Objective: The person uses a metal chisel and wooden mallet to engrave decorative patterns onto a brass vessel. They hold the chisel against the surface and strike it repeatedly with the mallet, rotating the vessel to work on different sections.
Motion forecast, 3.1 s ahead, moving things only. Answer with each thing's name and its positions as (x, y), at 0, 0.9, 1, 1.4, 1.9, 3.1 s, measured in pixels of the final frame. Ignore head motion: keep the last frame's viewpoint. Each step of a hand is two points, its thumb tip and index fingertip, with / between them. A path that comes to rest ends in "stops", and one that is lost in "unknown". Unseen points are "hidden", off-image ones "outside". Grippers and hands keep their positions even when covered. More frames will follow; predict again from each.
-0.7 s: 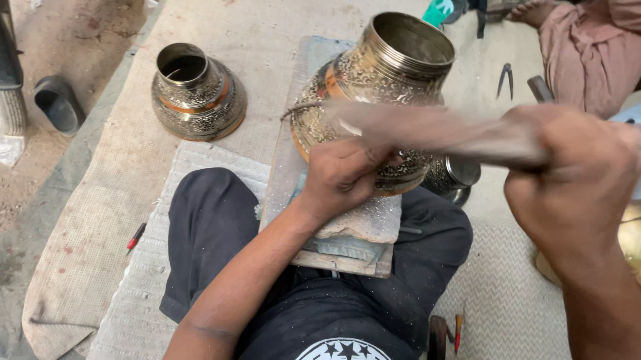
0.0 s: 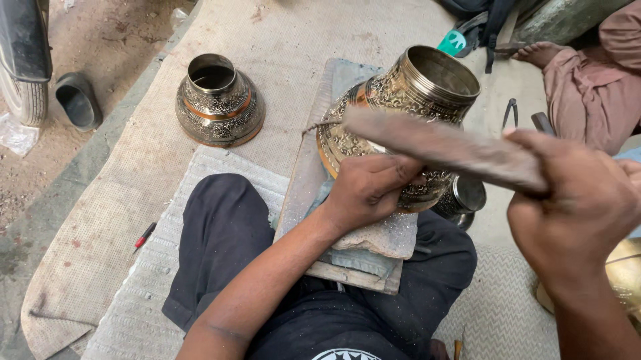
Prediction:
flat wooden mallet: (451, 150) (515, 174) (507, 177) (493, 185) (433, 112) (435, 159)
small metal chisel with red grip: (415, 179) (386, 156) (403, 170) (404, 175) (405, 182) hidden
left hand: (406, 175)/(431, 158) (390, 171)/(399, 132) (392, 177)/(420, 153) (372, 179)/(404, 178) (391, 174)/(418, 167) (359, 182)/(374, 158)
right hand: (510, 176)/(508, 153) (462, 222)/(483, 208) (465, 224)/(486, 217) (524, 184)/(531, 165) (528, 192)/(520, 172) (515, 196)/(514, 190)

